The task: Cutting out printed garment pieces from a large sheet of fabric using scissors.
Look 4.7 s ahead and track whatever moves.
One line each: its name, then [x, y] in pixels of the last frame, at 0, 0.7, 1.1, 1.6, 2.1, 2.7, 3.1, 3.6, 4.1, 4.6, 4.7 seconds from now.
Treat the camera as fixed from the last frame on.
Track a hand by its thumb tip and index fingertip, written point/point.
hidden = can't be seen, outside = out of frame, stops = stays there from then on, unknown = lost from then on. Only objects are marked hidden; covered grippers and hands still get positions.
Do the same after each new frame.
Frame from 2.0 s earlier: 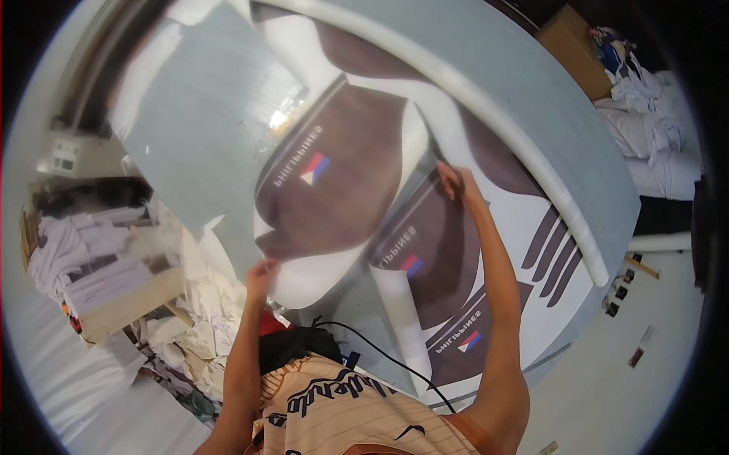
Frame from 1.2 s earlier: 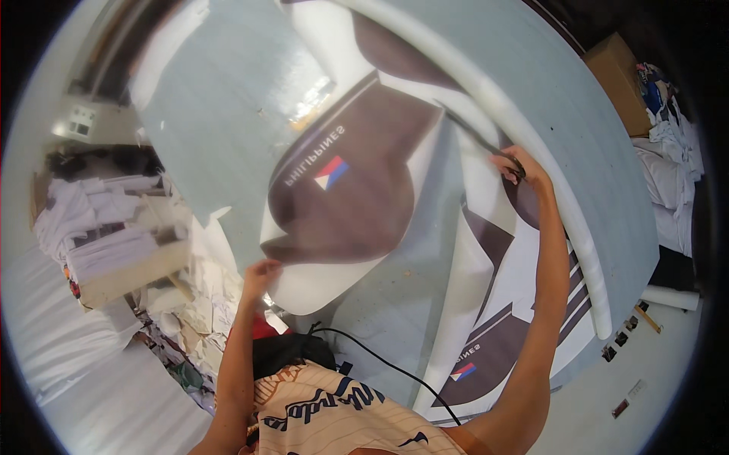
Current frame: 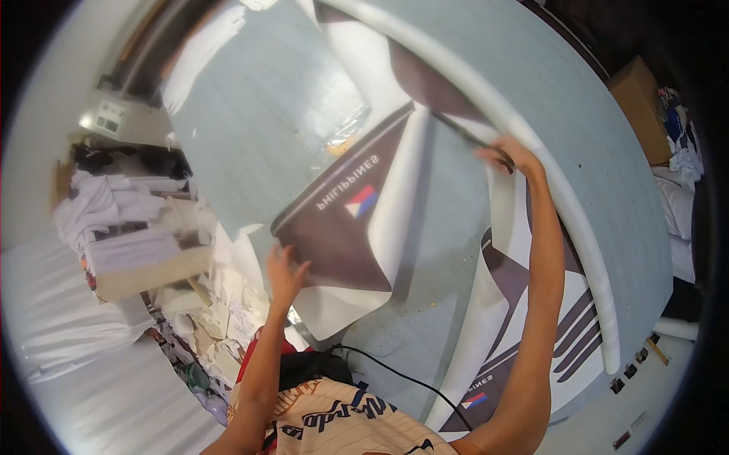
large black scissors: [476, 142] [454, 128] [419, 98] [376, 76] [333, 99] [302, 369] [283, 440] outside [245, 452] stops
maroon Philippines sleeve cutout: [353, 222] [344, 223] [335, 221] [323, 219] [239, 221] [149, 272] outside outside outside outside outside
left hand: [309, 264]/[292, 246] [303, 265]/[285, 243] [300, 272]/[277, 253] [285, 281]/[274, 267] [203, 275]/[204, 274] [244, 278]/[246, 272] outside outside outside outside outside
right hand: [479, 151]/[496, 163] [453, 136]/[476, 149] [427, 100]/[450, 120] [355, 80]/[384, 90] [323, 121]/[349, 131] [288, 370]/[288, 383] [282, 439]/[275, 434] outside [249, 453]/[247, 448] stops

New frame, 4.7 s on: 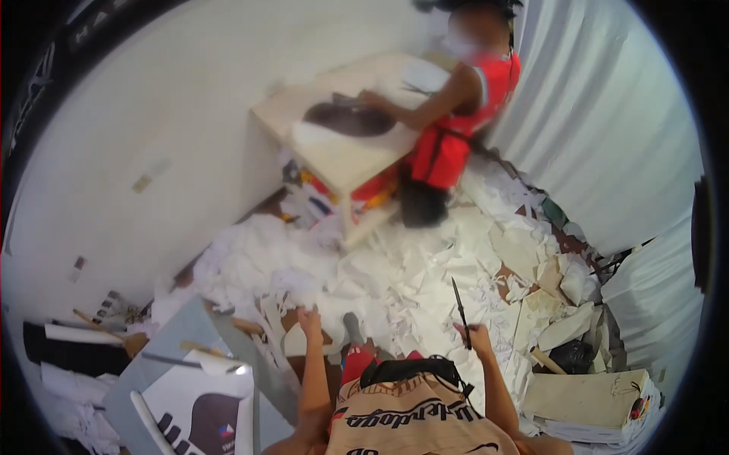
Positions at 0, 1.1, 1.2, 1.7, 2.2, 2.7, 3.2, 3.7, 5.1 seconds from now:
large black scissors: [462, 312] [319, 426] [306, 423] [299, 422] [311, 447] [307, 446] outside outside [314, 442]
large white printed sheet: [199, 409] [212, 431] [218, 435] [240, 434] [243, 428] [235, 427] [231, 430] [223, 431] [234, 418]
left hand: [313, 304]/[303, 302] outside outside outside outside outside outside outside outside
right hand: [455, 325]/[463, 337] [335, 427]/[339, 429] [324, 428]/[328, 425] [313, 425]/[311, 415] [317, 442]/[316, 433] [311, 439]/[304, 432] [304, 451]/[296, 443] outside [329, 442]/[329, 432]

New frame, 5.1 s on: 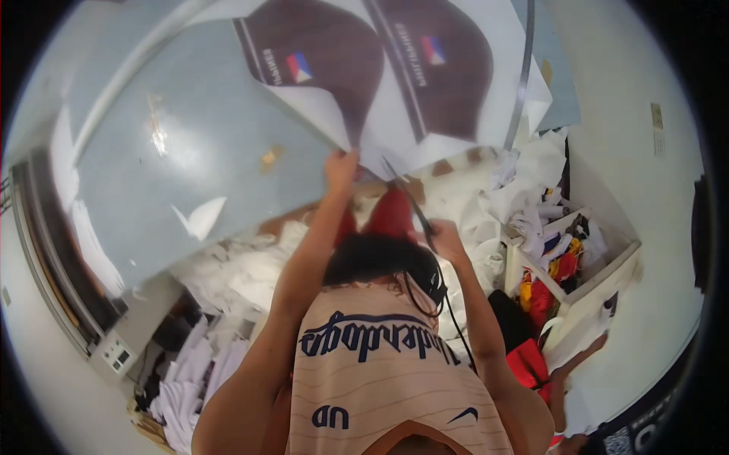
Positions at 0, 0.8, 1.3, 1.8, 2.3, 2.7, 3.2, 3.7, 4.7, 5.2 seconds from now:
large black scissors: [415, 205] [365, 201] [362, 176] [366, 164] [382, 124] [385, 110] [397, 100] [400, 84] [363, 3] outside
maroon Philippines sleeve cutout: [319, 68] [326, 86] [323, 71] [328, 67] [321, 60] [311, 57] [317, 53] [312, 55] [299, 49] [301, 50]
large white printed sheet: [433, 63] [438, 99] [438, 78] [439, 73] [426, 19] stops
left hand: [358, 144]/[356, 151] [351, 157]/[347, 170] [349, 158]/[342, 171] [349, 157]/[341, 168] [346, 157]/[339, 175] [344, 159]/[336, 171] [346, 158]/[337, 172] [344, 157]/[338, 176] [336, 157]/[332, 175] [342, 157]/[340, 171]
right hand: [413, 233]/[428, 240] [352, 226]/[360, 239] [348, 195]/[350, 207] [350, 181]/[349, 194] [373, 136]/[376, 157] [378, 127]/[382, 148] [388, 118]/[396, 139] [393, 95]/[403, 112] [374, 11]/[395, 18] outside/[349, 7]

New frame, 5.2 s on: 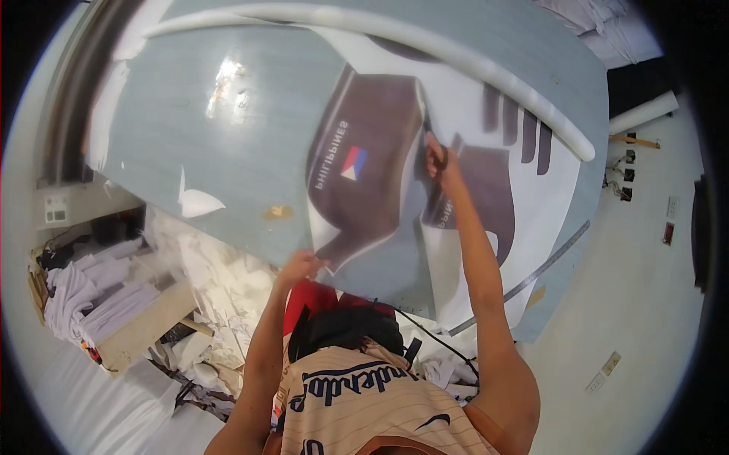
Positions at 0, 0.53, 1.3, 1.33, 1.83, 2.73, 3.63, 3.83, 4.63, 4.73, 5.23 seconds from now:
large black scissors: [431, 130] [452, 112] [439, 73] [439, 73] [410, 64] [473, 247] [368, 366] [359, 357] [356, 336] [356, 333] [370, 307]
maroon Philippines sleeve cutout: [364, 163] [360, 132] [365, 136] [366, 137] [359, 138] [269, 374] stops
large white printed sheet: [496, 188] [496, 188] [496, 188] [496, 188] [496, 188] [496, 188] [451, 240] [443, 238] [441, 253] [443, 253] [451, 257]
left hand: [326, 262]/[317, 270] [323, 260]/[313, 269] [326, 264]/[326, 265] [327, 265]/[327, 265] [319, 264]/[319, 263] [210, 200]/[199, 196] [357, 298]/[349, 273] [345, 297]/[330, 277] [347, 305]/[344, 297] stops
right hand: [429, 136]/[432, 156] [459, 118]/[468, 137] [454, 84]/[468, 87] [452, 82]/[466, 86] [423, 69]/[441, 72] [464, 266]/[472, 283] [355, 380]/[351, 385] [349, 367]/[346, 372] [341, 344]/[343, 354] [343, 339]/[345, 350] [359, 315]/[355, 323]

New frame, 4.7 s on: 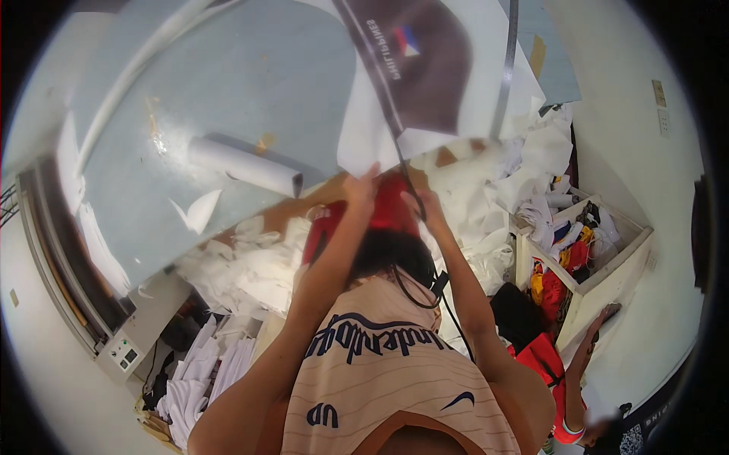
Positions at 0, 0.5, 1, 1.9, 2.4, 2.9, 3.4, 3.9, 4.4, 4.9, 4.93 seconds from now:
large black scissors: [408, 179] [395, 141] [376, 98] [438, 142] [528, 224] [550, 293] [556, 219] [505, 189] [491, 181] [497, 158] [498, 157]
maroon Philippines sleeve cutout: [246, 165] [246, 165] [246, 165] [191, 155] [593, 135] [634, 344] hidden hidden hidden hidden hidden
large white printed sheet: [419, 63] [425, 55] [422, 32] [422, 32] [422, 32] [422, 32] [435, 39] [429, 46] [434, 64] stops
white triangular offcut: hidden [359, 136] [359, 139] [346, 144] stops
left hand: [377, 163]/[370, 162] [372, 164]/[367, 164] [372, 168]/[366, 165] [228, 158]/[188, 173] [492, 146]/[511, 99] [623, 293]/[642, 284] [464, 133]/[437, 137] [436, 135]/[396, 129] [449, 141]/[448, 143] [433, 143]/[438, 145] [432, 144]/[436, 146]
right hand: [400, 194]/[413, 207] [392, 157]/[398, 170] [369, 112]/[383, 127] [435, 178]/[452, 187] [517, 233]/[509, 246] [539, 295]/[526, 308] [548, 230]/[551, 242] [502, 212]/[513, 224] [496, 204]/[508, 211] [511, 178]/[526, 176] [511, 176]/[526, 174]

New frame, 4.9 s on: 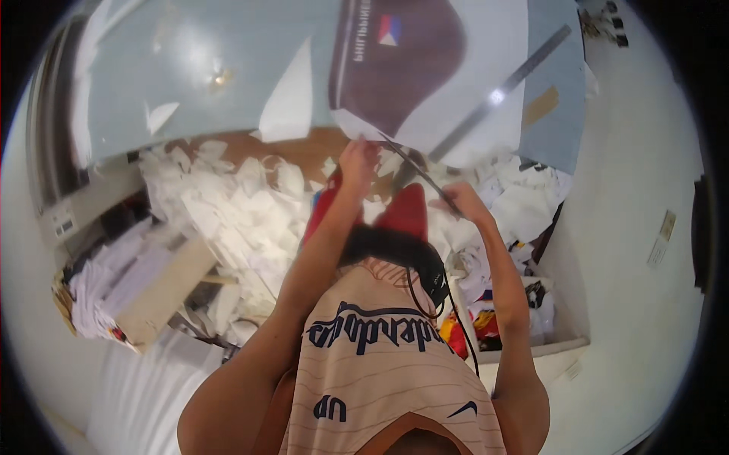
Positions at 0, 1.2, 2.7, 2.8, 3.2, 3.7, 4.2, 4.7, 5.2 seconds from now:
large black scissors: [425, 177] [425, 165] [402, 148] [397, 142] [386, 124] [429, 187] [392, 214] [383, 186] [379, 181]
large white printed sheet: [412, 57] [414, 38] [407, 35] [405, 35] [398, 33] [417, 40] [410, 63] stops
left hand: [362, 135]/[368, 140] [361, 139]/[370, 143] [359, 139]/[367, 143] [357, 140]/[365, 144] [354, 143]/[360, 151] [379, 130]/[384, 141] [385, 137]/[384, 145] [383, 138]/[383, 145] [383, 134]/[380, 141]
right hand: [429, 204]/[450, 210] [441, 191]/[461, 198] [411, 167]/[433, 170] [407, 162]/[430, 163] [400, 142]/[422, 133] [431, 220]/[452, 232] [380, 230]/[380, 244] [364, 200]/[365, 216] [357, 192]/[354, 202]

